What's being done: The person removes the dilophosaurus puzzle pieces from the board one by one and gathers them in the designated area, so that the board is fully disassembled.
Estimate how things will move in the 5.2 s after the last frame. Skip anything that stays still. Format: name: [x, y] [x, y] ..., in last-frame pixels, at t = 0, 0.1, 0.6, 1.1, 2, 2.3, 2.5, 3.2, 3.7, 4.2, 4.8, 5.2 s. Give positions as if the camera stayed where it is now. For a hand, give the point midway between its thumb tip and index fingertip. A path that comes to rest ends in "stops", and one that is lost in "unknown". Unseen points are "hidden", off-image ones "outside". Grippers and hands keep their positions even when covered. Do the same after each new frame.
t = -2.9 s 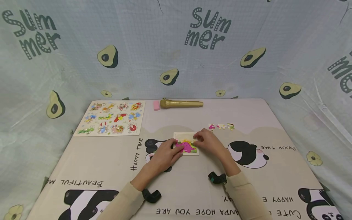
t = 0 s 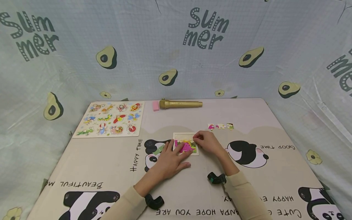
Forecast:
yellow and green jigsaw piece: [193, 144] [193, 144] [196, 136] [204, 131] [224, 128] [228, 130] [230, 132] stops
right hand: [191, 139] [192, 139] [198, 133] [206, 129] [226, 126] [230, 129] [232, 130] [233, 133] [230, 134] [230, 134] [227, 128] [215, 128]

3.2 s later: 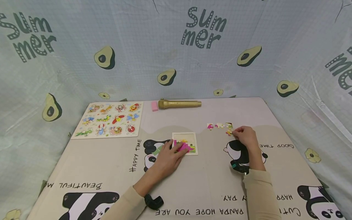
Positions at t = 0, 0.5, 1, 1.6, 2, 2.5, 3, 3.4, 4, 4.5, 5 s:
right hand: [232, 132] [229, 133] [229, 133] [226, 128] [214, 127] [200, 131] [190, 137] [185, 141] stops

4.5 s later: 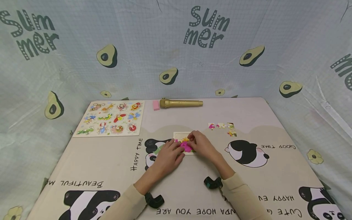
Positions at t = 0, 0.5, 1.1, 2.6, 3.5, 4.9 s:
pink and yellow jigsaw piece: [185, 143] [185, 142] [189, 139] [217, 127] [223, 131] [223, 133]
right hand: [185, 141] [185, 141] [188, 136] [219, 126] [223, 130] [221, 133]

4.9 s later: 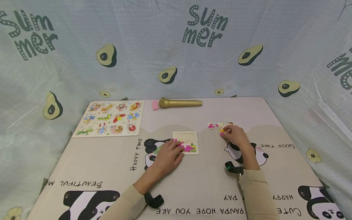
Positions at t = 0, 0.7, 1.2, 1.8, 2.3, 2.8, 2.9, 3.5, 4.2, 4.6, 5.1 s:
right hand: [220, 132] [214, 127] [204, 127] [189, 134] [182, 139] [178, 141] [178, 141] [178, 142] [178, 140] stops

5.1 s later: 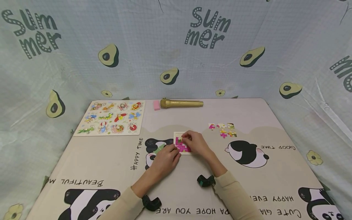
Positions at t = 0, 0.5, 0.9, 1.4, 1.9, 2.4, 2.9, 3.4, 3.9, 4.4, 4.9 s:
pink jigsaw piece with green patch: [179, 141] [186, 136] [194, 133] [204, 130] [212, 130] [213, 132] stops
right hand: [180, 138] [187, 133] [195, 129] [205, 128] [212, 128] [214, 129] [213, 132] [212, 134] [212, 134] [210, 131] [206, 131]

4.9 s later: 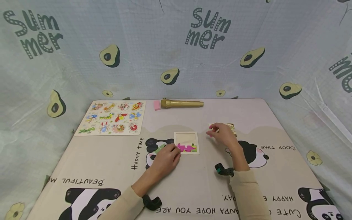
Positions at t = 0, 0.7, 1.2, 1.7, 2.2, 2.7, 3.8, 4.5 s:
green corner jigsaw piece: [194, 149] [194, 149] [195, 147] [195, 148] [195, 148] [196, 146] [196, 146] [214, 141]
right hand: [206, 131] [196, 140] [192, 147] [192, 149] [192, 148] [190, 147] [195, 144] [214, 140]

